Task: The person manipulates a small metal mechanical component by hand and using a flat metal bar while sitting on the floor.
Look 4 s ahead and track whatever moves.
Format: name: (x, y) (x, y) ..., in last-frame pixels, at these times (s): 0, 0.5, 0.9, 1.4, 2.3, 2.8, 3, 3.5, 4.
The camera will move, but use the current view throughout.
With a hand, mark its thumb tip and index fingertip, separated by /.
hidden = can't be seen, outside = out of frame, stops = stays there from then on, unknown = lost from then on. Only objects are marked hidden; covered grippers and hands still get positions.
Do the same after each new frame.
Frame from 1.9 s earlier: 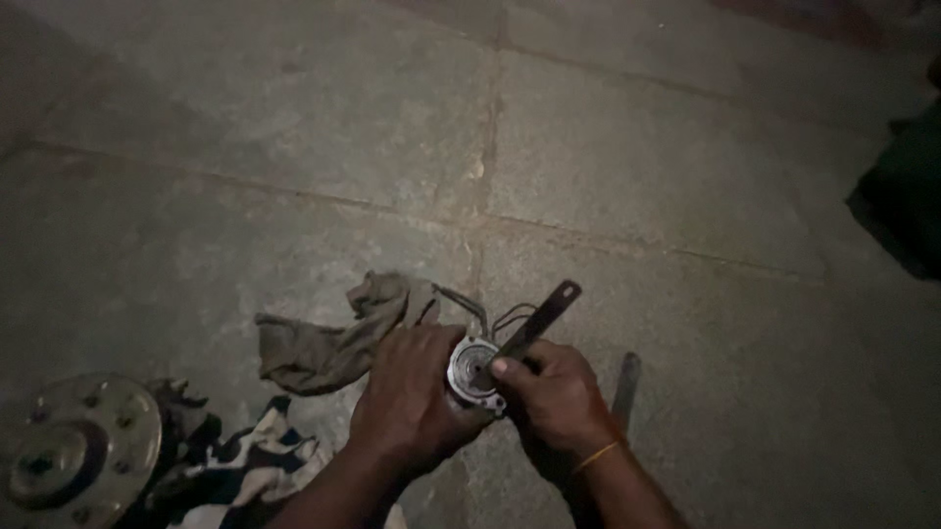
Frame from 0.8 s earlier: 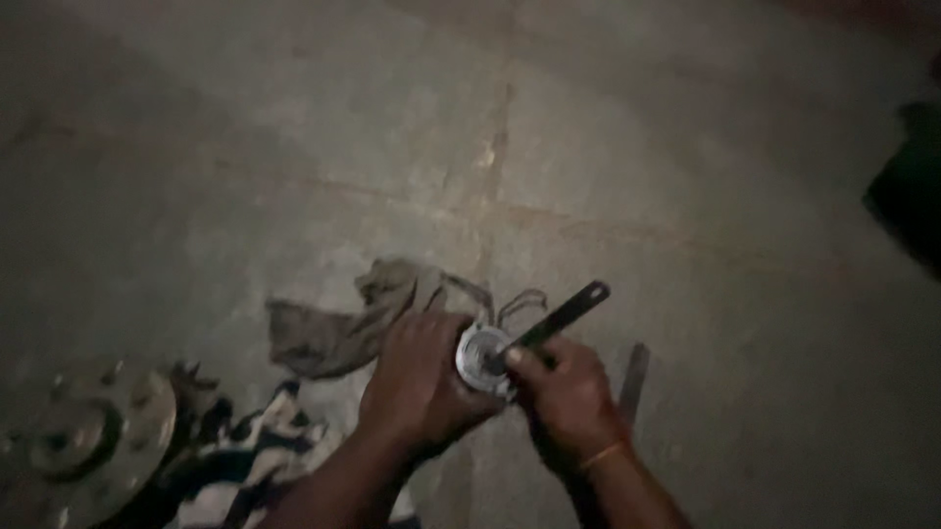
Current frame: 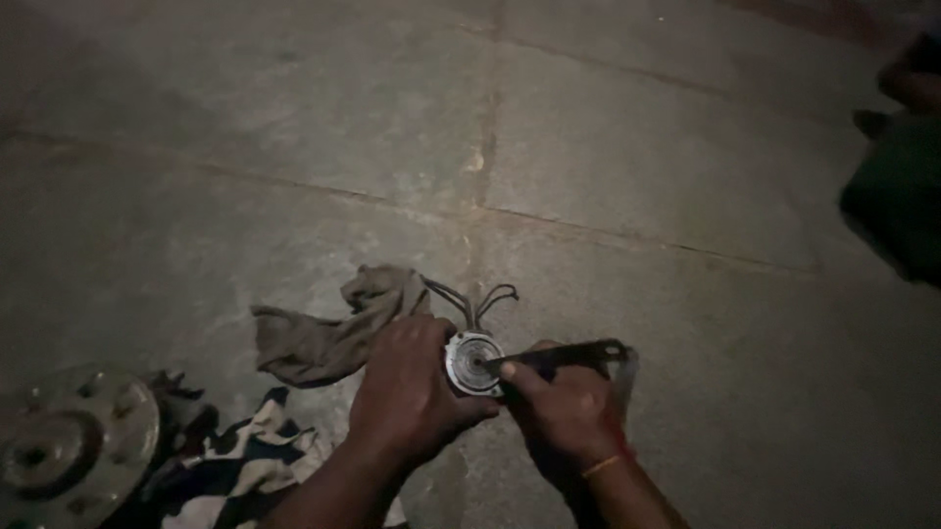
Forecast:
small round metal component with wires: (475, 363) (476, 360) (476, 362) (472, 360) (485, 381) (485, 381) (485, 381) (485, 381) (456, 375)
short flat metal blade with hole: (559, 356) (561, 375) (561, 377) (532, 394) (572, 344) stops
grey-brown rag: (341, 328) (341, 328) (341, 328) (341, 328) (332, 330) (398, 308) (440, 287) (476, 357) (445, 312)
left hand: (495, 410)/(453, 349) (499, 404)/(456, 349) (492, 407)/(470, 329) (492, 386)/(466, 335) (430, 354)/(416, 302) (375, 292)/(371, 277) (452, 294)/(449, 275) (412, 346)/(416, 333) (473, 386)/(453, 337)
right hand: (507, 369)/(515, 379) (511, 386)/(510, 379) (514, 377)/(513, 404) (486, 385)/(486, 381) (528, 394)/(528, 392) (548, 346)/(570, 389) (532, 308)/(512, 315) (528, 343)/(522, 311) (474, 368)/(472, 335)

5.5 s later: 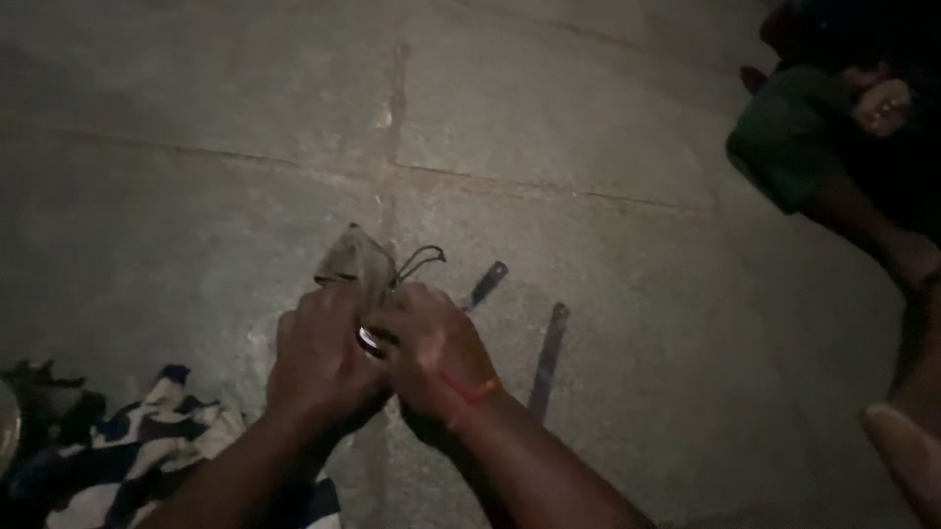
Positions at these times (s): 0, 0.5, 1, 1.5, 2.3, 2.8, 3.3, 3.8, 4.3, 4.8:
small round metal component with wires: (369, 339) (383, 329) (376, 321) (360, 339) (353, 336) (349, 337) (363, 327) (362, 329) (337, 332) (336, 331)
grey-brown rag: (357, 267) (361, 262) (392, 261) (342, 269) (326, 273) (320, 281) (358, 240) (466, 52) (409, 240) (412, 235)
left hand: (400, 345)/(372, 302) (390, 320)/(369, 282) (410, 363)/(367, 289) (378, 343)/(357, 314) (391, 328)/(375, 295) (375, 330)/(368, 306) (406, 347)/(367, 309) (418, 369)/(367, 290) (367, 334)/(350, 291) (360, 337)/(349, 304)
right hand: (381, 345)/(371, 323) (374, 316)/(381, 303) (447, 271)/(446, 271) (369, 321)/(360, 301) (379, 323)/(368, 310) (373, 311)/(364, 293) (417, 193)/(411, 200) (494, 59)/(492, 61) (375, 326)/(368, 303) (369, 299)/(367, 287)

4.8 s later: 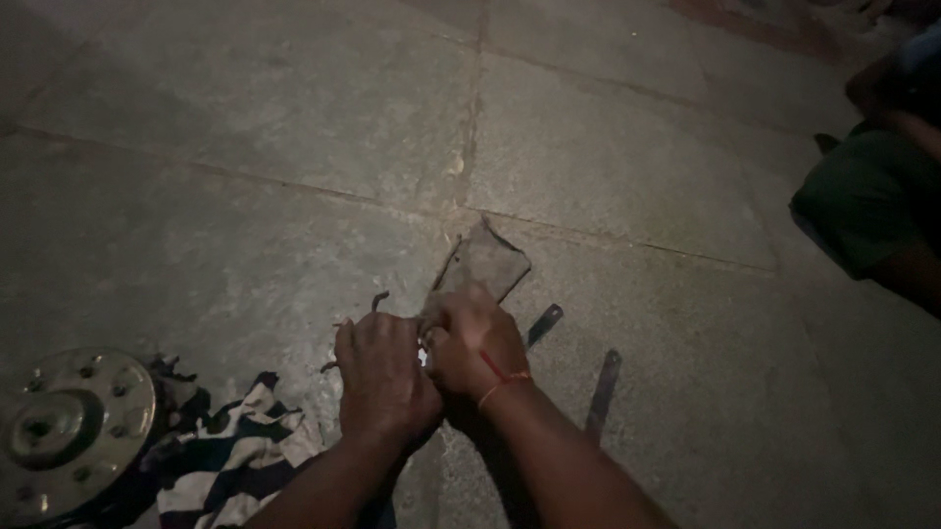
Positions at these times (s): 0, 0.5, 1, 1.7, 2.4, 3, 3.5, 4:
small round metal component with wires: (425, 351) (443, 343) (434, 348) (444, 348) (451, 353) (427, 333) (417, 331) (416, 337)
short flat metal blade with hole: (541, 326) (541, 326) (541, 326) (541, 326) (541, 326) (541, 326) (533, 325) (490, 356)
grey-brown rag: (479, 272) (476, 276) (470, 274) (489, 303) (531, 285) stops
left hand: (424, 361)/(416, 330) (447, 382)/(427, 317) (450, 373)/(425, 320) (462, 390)/(427, 318) (473, 380)/(433, 337) (437, 336)/(413, 316) (437, 362)/(404, 296) (431, 354)/(397, 295)
right hand: (435, 327)/(434, 316) (461, 329)/(462, 319) (449, 361)/(431, 332) (545, 332)/(534, 339) (478, 374)/(475, 325) (437, 378)/(445, 352) (536, 374)/(519, 349) (504, 370)/(515, 367)

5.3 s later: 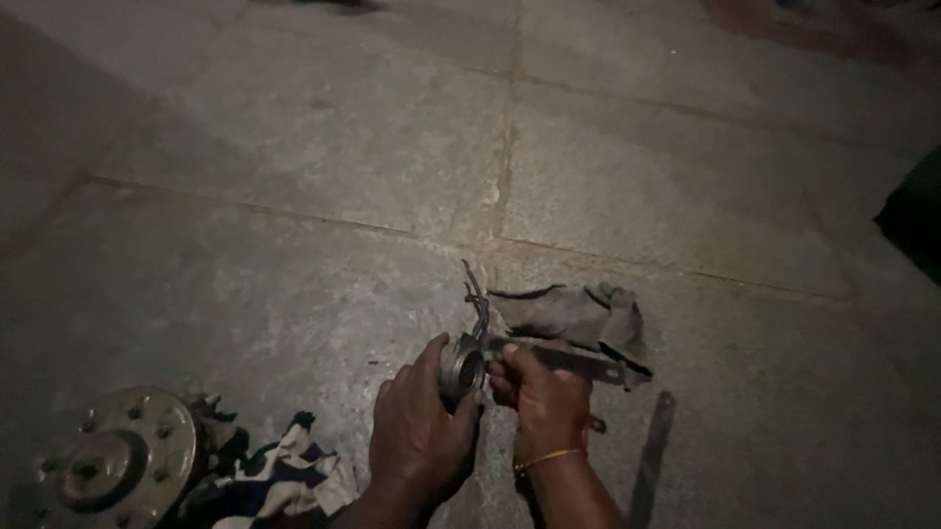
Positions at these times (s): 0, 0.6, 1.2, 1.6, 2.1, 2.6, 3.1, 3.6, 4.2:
short flat metal blade with hole: (556, 359) (525, 365) (523, 368) (525, 371) (525, 373) (523, 398) (538, 368) (543, 368) (528, 379)
right hand: (512, 346)/(507, 351) (488, 354)/(494, 358) (482, 355)/(489, 359) (487, 361)/(488, 366) (483, 367)/(494, 372) (474, 376)/(487, 386) (499, 350)/(511, 350) (497, 352)/(505, 357) (487, 361)/(496, 372)

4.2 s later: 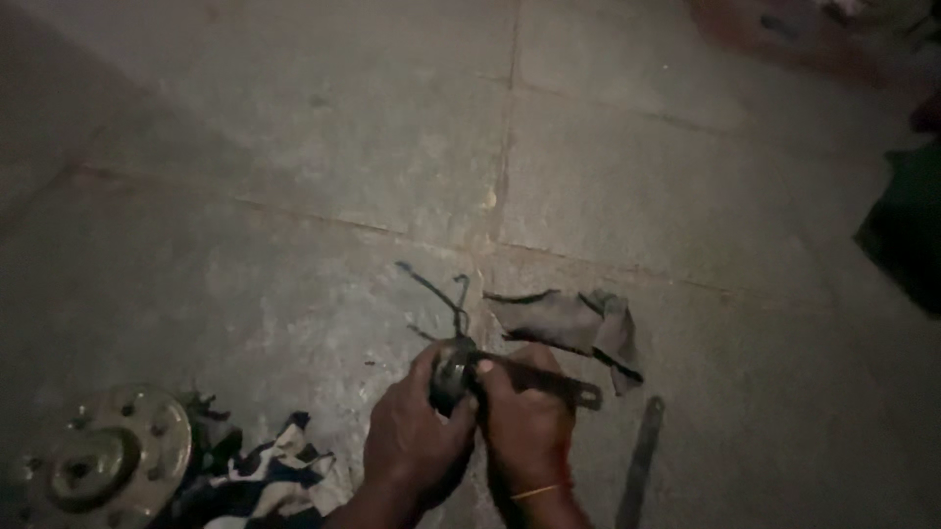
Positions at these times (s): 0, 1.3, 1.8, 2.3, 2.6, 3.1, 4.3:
short flat metal blade with hole: (534, 379) (533, 374) (557, 378) (529, 386) (546, 386) (541, 390) (538, 386)
left hand: (472, 400)/(442, 340) (476, 396)/(446, 333) (477, 407)/(447, 348) (477, 401)/(440, 350) (485, 405)/(440, 352) (471, 392)/(439, 376) (470, 398)/(436, 376)
right hand: (487, 362)/(496, 372) (489, 361)/(498, 373) (509, 353)/(514, 351) (483, 363)/(495, 381) (500, 364)/(505, 380) (494, 369)/(497, 362) (500, 371)/(499, 367)

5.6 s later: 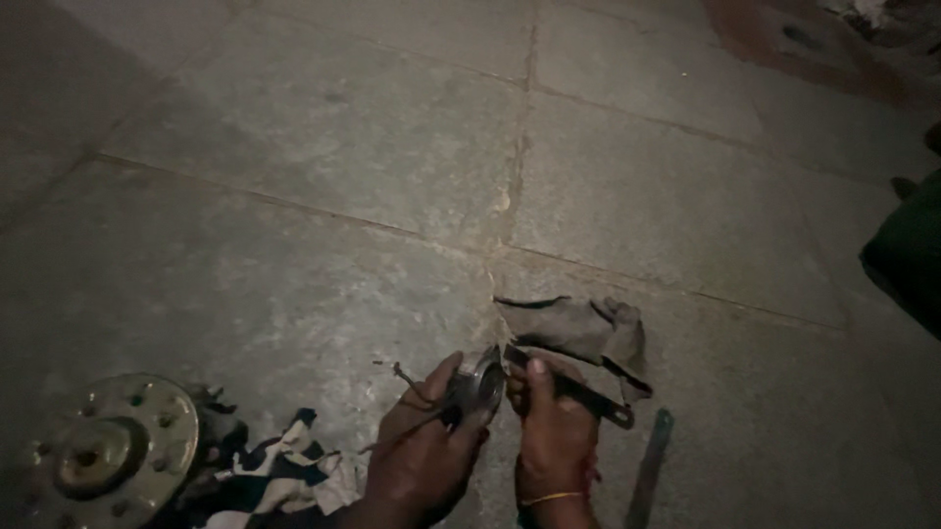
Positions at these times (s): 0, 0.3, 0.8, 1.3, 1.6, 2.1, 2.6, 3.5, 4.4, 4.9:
small round metal component with wires: (476, 389) (478, 391) (473, 387) (476, 383) (471, 382) (475, 388) (476, 381) (479, 388) (491, 403) (486, 408)
short flat metal blade with hole: (569, 385) (572, 387) (562, 384) (562, 396) (556, 390) (554, 411) (558, 411) (558, 400) (596, 387) (580, 370)
left hand: (484, 411)/(461, 352) (484, 417)/(465, 359) (479, 415)/(459, 359) (477, 412)/(456, 359) (478, 408)/(461, 358) (478, 414)/(458, 357) (482, 403)/(464, 353) (482, 413)/(466, 354) (476, 431)/(480, 396) (479, 430)/(481, 395)
right hand: (539, 363)/(522, 361) (534, 363)/(520, 364) (514, 373)/(517, 423) (517, 379)/(510, 386) (513, 369)/(500, 378) (516, 381)/(502, 382) (520, 378)/(500, 389) (522, 367)/(514, 373) (553, 373)/(552, 370) (530, 368)/(523, 370)

